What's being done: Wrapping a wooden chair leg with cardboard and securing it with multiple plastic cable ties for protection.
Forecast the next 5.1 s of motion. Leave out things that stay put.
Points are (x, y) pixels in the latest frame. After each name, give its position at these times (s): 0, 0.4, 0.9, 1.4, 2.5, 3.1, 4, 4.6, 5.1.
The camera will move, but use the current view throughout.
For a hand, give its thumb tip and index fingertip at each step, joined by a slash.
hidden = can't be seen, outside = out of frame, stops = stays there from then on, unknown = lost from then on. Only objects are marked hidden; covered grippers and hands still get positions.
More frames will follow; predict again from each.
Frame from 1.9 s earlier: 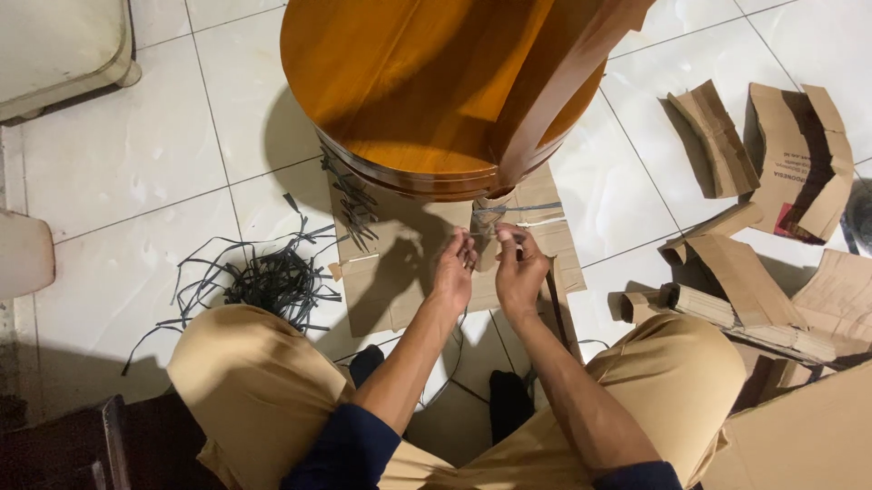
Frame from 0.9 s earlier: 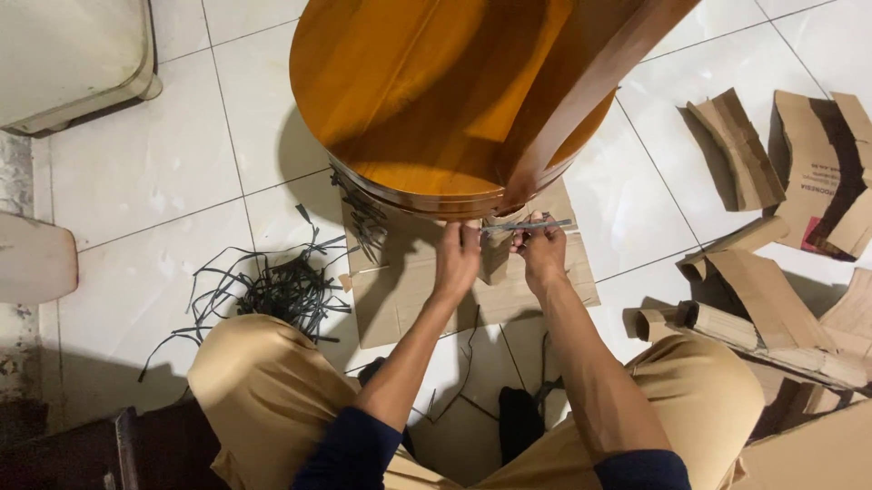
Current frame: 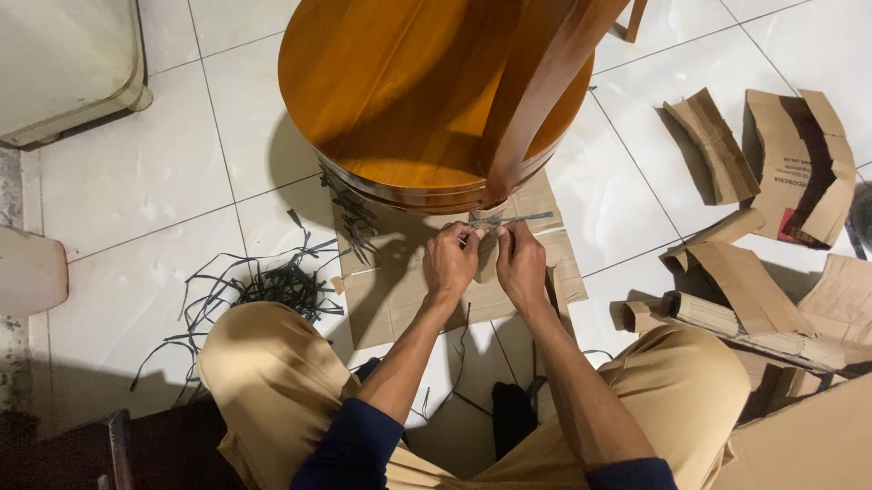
dark plastic tie strip: (486, 229) (482, 249) (484, 256) (480, 255) (482, 253) (485, 241) (489, 232) (491, 208) (491, 208)
left hand: (479, 236)/(474, 239) (479, 235)/(475, 233) (483, 240)/(476, 232) (483, 241)/(477, 233) (484, 242)/(480, 235) (473, 235)/(477, 233) (462, 234)/(463, 234) (444, 308)/(444, 305) (443, 327)/(441, 330)
right hand: (499, 230)/(498, 236) (491, 248)/(483, 259) (498, 249)/(511, 232) (497, 246)/(492, 241) (485, 233)/(483, 232) (480, 243)/(477, 232) (518, 225)/(506, 232) (472, 317)/(475, 322) (463, 336)/(467, 337)

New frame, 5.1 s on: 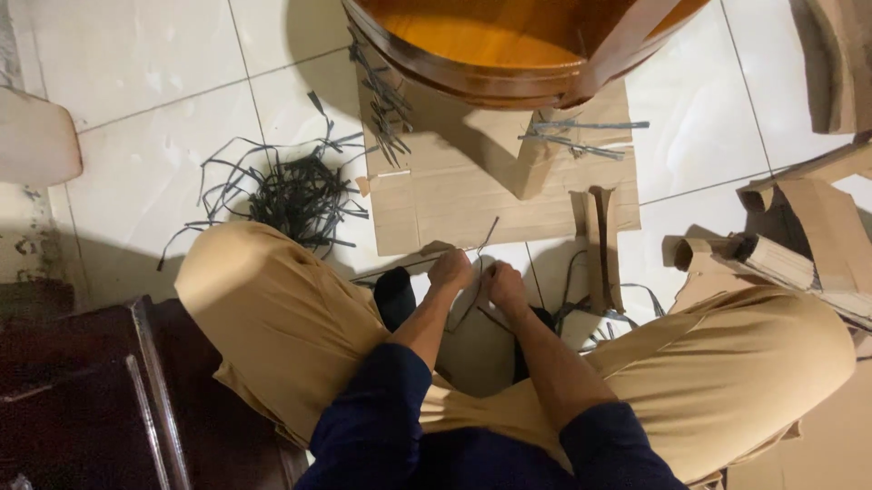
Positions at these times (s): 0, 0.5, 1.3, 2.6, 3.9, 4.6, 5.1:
thin dark plastic tie strip: (480, 261) (472, 253) (478, 245) (491, 249) (482, 242) (538, 182) (541, 152)
looped black plastic strip: hidden hidden hidden (540, 304) (520, 318) (516, 302) (516, 302)
left hand: (469, 264)/(466, 267) (470, 258)/(470, 260) (492, 274)/(492, 270) (502, 244)/(498, 240) (490, 257)/(484, 241) (522, 186)/(524, 171) (516, 149)/(520, 135)
right hand: (489, 277)/(493, 278) (484, 292)/(481, 298) (515, 283)/(520, 280) (589, 241)/(586, 240) (513, 271)/(524, 269) (567, 202)/(556, 203) (582, 139)/(571, 133)

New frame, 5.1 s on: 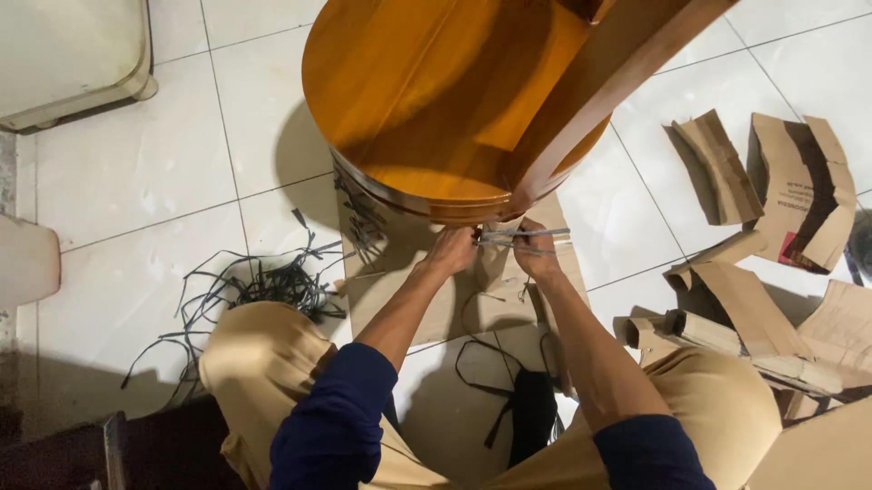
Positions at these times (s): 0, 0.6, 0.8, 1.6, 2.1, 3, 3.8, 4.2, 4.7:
left hand: (468, 245)/(470, 233) (470, 242)/(474, 233) (468, 240)/(471, 240) (468, 242)/(471, 241) (470, 238)/(478, 232) (470, 255)/(470, 253) (459, 240)/(461, 230) (467, 249)/(469, 234) (468, 242)/(472, 242)
right hand: (520, 234)/(511, 230) (522, 228)/(519, 228) (520, 226)/(521, 231) (520, 222)/(519, 229) (513, 220)/(509, 222) (514, 259)/(512, 260) (530, 225)/(526, 231) (522, 231)/(521, 232) (523, 246)/(524, 248)

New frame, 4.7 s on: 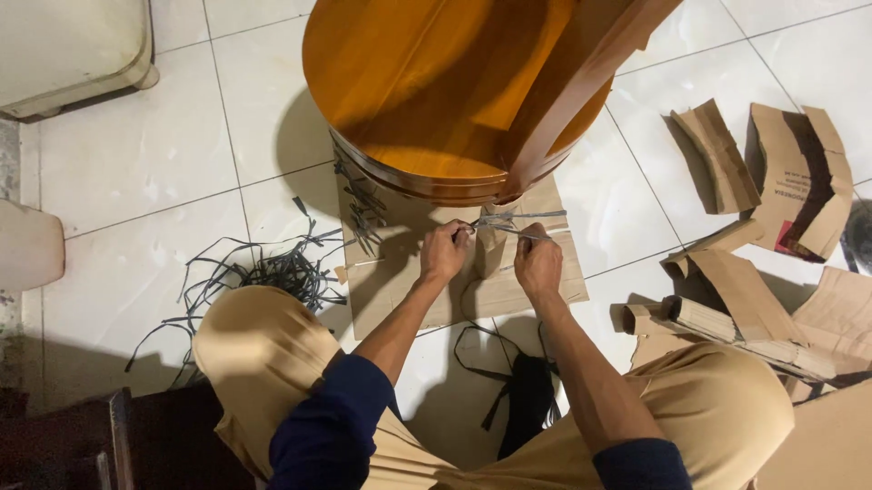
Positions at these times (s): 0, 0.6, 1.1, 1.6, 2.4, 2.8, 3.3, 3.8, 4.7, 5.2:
thin dark plastic tie strip: (485, 233) (487, 231) (480, 251) (485, 268) (481, 258) (484, 252) (486, 252) (487, 240) (487, 256) (490, 249)
left hand: (467, 233)/(471, 234) (462, 221)/(473, 227) (459, 254)/(463, 253) (471, 276)/(476, 273) (498, 276)/(500, 278) (475, 255)/(485, 247) (491, 248)/(485, 267) (464, 234)/(463, 237) stops
right hand: (522, 237)/(522, 240) (543, 226)/(537, 225) (501, 257)/(500, 255) (501, 252)/(497, 246) (491, 266)/(482, 254) (491, 258)/(487, 255) (496, 260)/(492, 258) (515, 235)/(520, 237) (564, 243)/(576, 245) (503, 246)/(506, 246)

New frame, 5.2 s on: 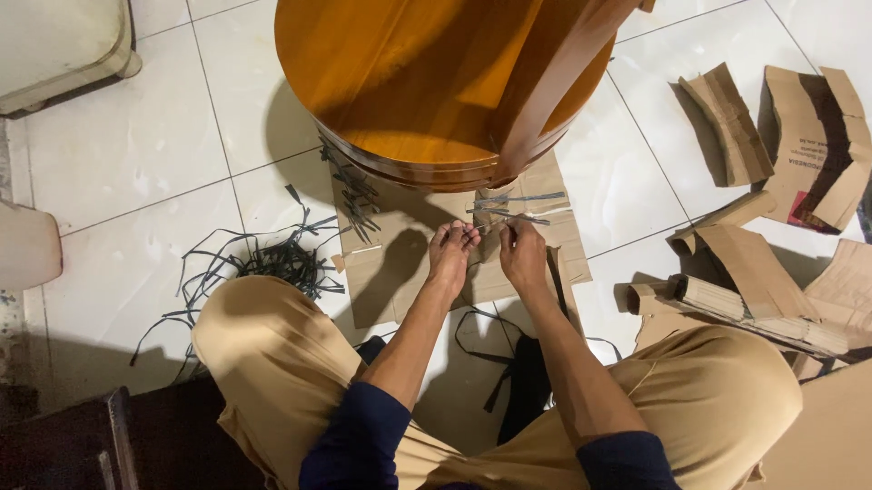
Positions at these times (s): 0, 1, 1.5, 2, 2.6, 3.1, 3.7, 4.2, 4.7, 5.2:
thin dark plastic tie strip: (489, 233) (489, 237) (485, 245) (487, 239) (486, 237) (487, 235) (500, 217) stops
left hand: (456, 221)/(460, 225) (483, 231)/(483, 232) (483, 230)/(480, 232) (490, 228)/(483, 233) (488, 233)/(482, 231) (483, 237)/(482, 230) (455, 233)/(454, 230) (366, 296)/(344, 288) (360, 295)/(336, 305) (347, 292)/(313, 301)
right hand: (502, 230)/(506, 229) (497, 229)/(495, 235) (486, 242)/(483, 244) (493, 237)/(492, 241) (493, 228)/(492, 236) (493, 230)/(488, 237) (523, 238)/(515, 250) (450, 277)/(452, 280) (448, 285)/(451, 290) (456, 289)/(454, 293)

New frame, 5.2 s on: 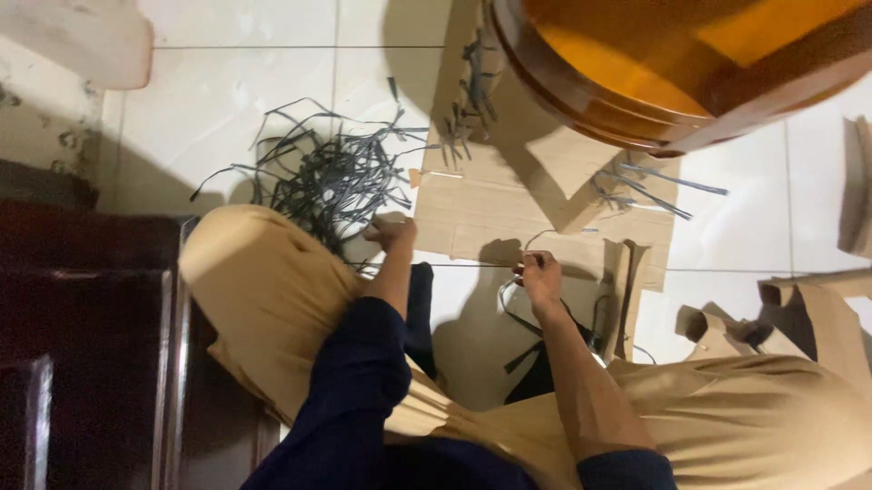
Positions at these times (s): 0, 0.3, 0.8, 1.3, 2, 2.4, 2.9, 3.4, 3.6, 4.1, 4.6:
dark plastic tie strip: (365, 231) (380, 234) (525, 216) (653, 209) (597, 200) (591, 192) (600, 207) (581, 225) (591, 219) (589, 223) (589, 229)
left hand: (410, 221)/(373, 218) (421, 225)/(392, 232) (537, 296)/(536, 288) (579, 227)/(574, 197) (582, 200)/(575, 177) (576, 191)/(572, 191) (582, 195)/(575, 201) (582, 203)/(580, 205) (589, 205)/(583, 202) (595, 211)/(586, 206) (590, 213)/(583, 208)
right hand: (529, 255)/(526, 258) (527, 256)/(524, 256) (544, 246)/(533, 249) (698, 237)/(683, 233) (616, 196)/(607, 185) (627, 207)/(620, 196) (626, 206)/(618, 208) (598, 226)/(594, 223) (586, 229)/(586, 229) (572, 232)/(570, 233) (569, 236)/(566, 238)

